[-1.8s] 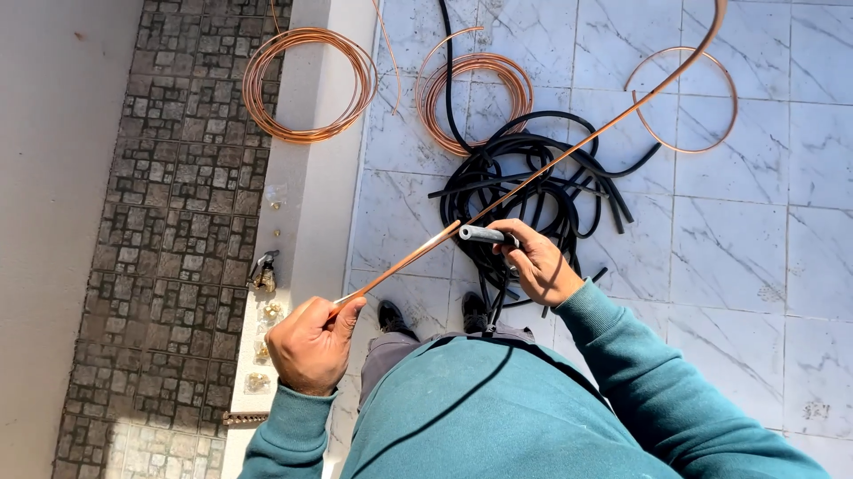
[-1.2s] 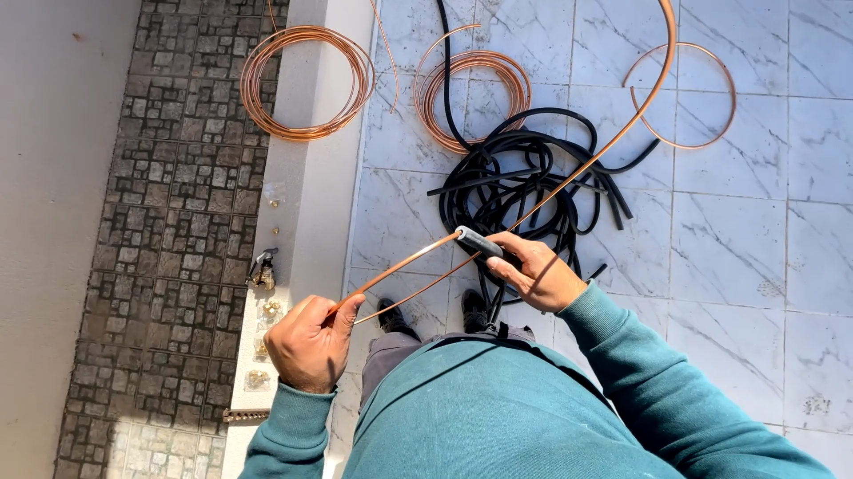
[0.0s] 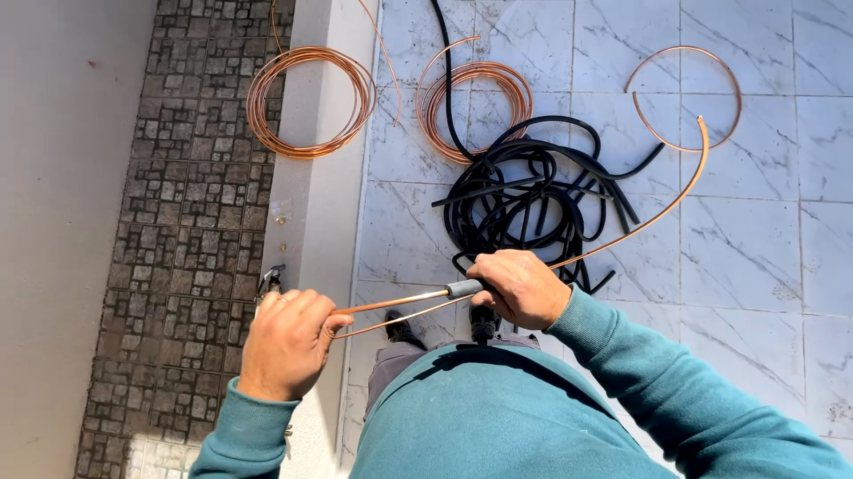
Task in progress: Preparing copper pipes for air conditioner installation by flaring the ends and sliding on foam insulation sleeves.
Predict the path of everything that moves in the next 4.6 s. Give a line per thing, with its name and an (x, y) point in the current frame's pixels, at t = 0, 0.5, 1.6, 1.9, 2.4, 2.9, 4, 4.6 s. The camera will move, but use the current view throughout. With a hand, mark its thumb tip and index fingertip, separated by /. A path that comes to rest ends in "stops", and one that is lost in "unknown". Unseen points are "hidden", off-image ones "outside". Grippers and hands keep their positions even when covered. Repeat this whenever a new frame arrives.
long curved copper pipe: (393, 303) (399, 281) (400, 328) (406, 290) (420, 325) (406, 312) (572, 256) (426, 335)
dark gray foam insulation sleeve: (472, 286) (463, 264) (410, 242) (395, 306) (408, 306) (401, 332) (394, 322) (414, 314)
left hand: (357, 314)/(330, 318) (379, 293)/(338, 306) (297, 299)/(240, 234) (376, 325)/(351, 286) (379, 330)/(337, 321) (371, 347)/(342, 318) (349, 346)/(324, 334) (381, 334)/(359, 316)
right hand: (466, 305)/(472, 278) (459, 284)/(466, 256) (511, 250)/(512, 246) (439, 320)/(459, 292) (442, 315)/(470, 291) (447, 336)/(476, 306) (453, 327)/(468, 297) (460, 316)/(470, 293)

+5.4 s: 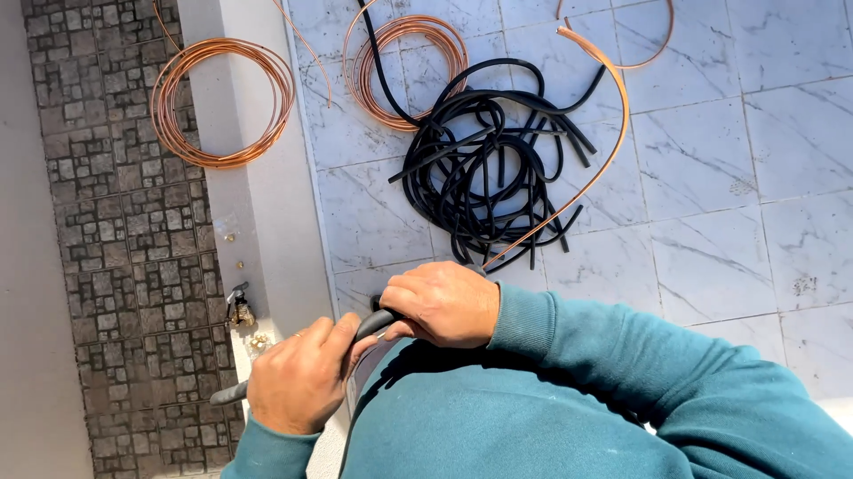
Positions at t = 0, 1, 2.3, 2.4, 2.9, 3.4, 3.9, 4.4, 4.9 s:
long curved copper pipe: (533, 233) (559, 225) (537, 207) (549, 201) (532, 211) (551, 200) (555, 203) (604, 222) (629, 179)
dark gray foam insulation sleeve: (372, 323) (359, 322) (365, 289) (350, 289) (365, 288) (337, 305) (373, 304) (388, 307) (375, 289)
left hand: (371, 346)/(346, 323) (322, 352)/(296, 336) (348, 313)/(316, 285) (353, 311)/(323, 274) (346, 319)/(320, 297) (284, 339)/(241, 312) (381, 315)/(375, 266) (382, 323)/(353, 286) (347, 326)/(306, 287)
right hand: (394, 341)/(405, 309) (420, 316)/(433, 287) (403, 289)/(421, 260) (381, 295)/(406, 265) (415, 283)/(419, 259) (419, 281)/(431, 258) (377, 324)/(366, 281) (412, 309)/(418, 284) (431, 278)/(439, 250)

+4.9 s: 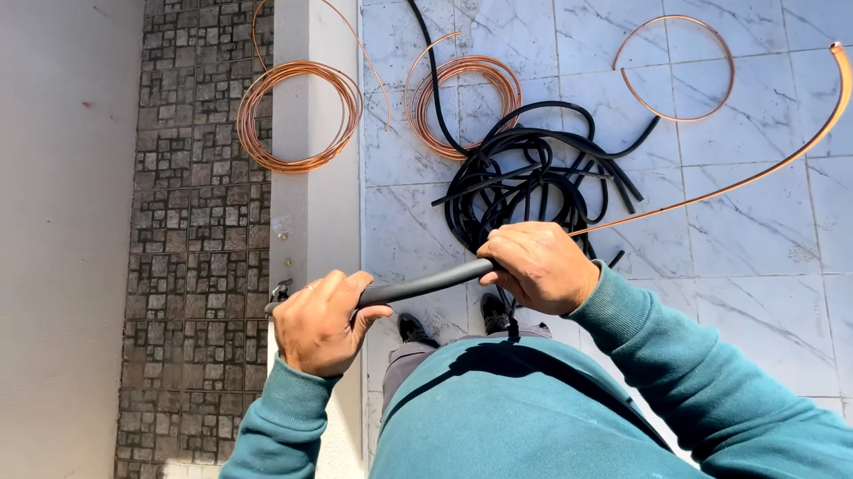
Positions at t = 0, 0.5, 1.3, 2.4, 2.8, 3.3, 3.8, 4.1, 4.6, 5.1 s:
long curved copper pipe: (680, 205) (634, 217) (678, 177) (583, 193) (579, 190) (602, 182) (645, 180) (605, 184) (606, 190) (634, 188)
dark gray foam insulation sleeve: (424, 285) (423, 294) (394, 284) (420, 288) (409, 293) (422, 285) (390, 289) (405, 294) (395, 296) (397, 306)
left hand: (395, 315)/(363, 275) (433, 314)/(403, 277) (328, 313)/(307, 302) (393, 316)/(358, 275) (388, 312)/(355, 288) (400, 316)/(376, 289) (342, 318)/(319, 307) (405, 312)/(380, 277) (355, 326)/(328, 303) (409, 324)/(382, 277)
right hand: (477, 281)/(488, 257) (429, 321)/(440, 286) (476, 270)/(489, 245) (453, 290)/(451, 271) (460, 290)/(460, 270) (464, 290)/(464, 264) (470, 286)/(478, 261) (435, 299)/(439, 271) (459, 294)/(468, 273) (427, 311)/(443, 293)

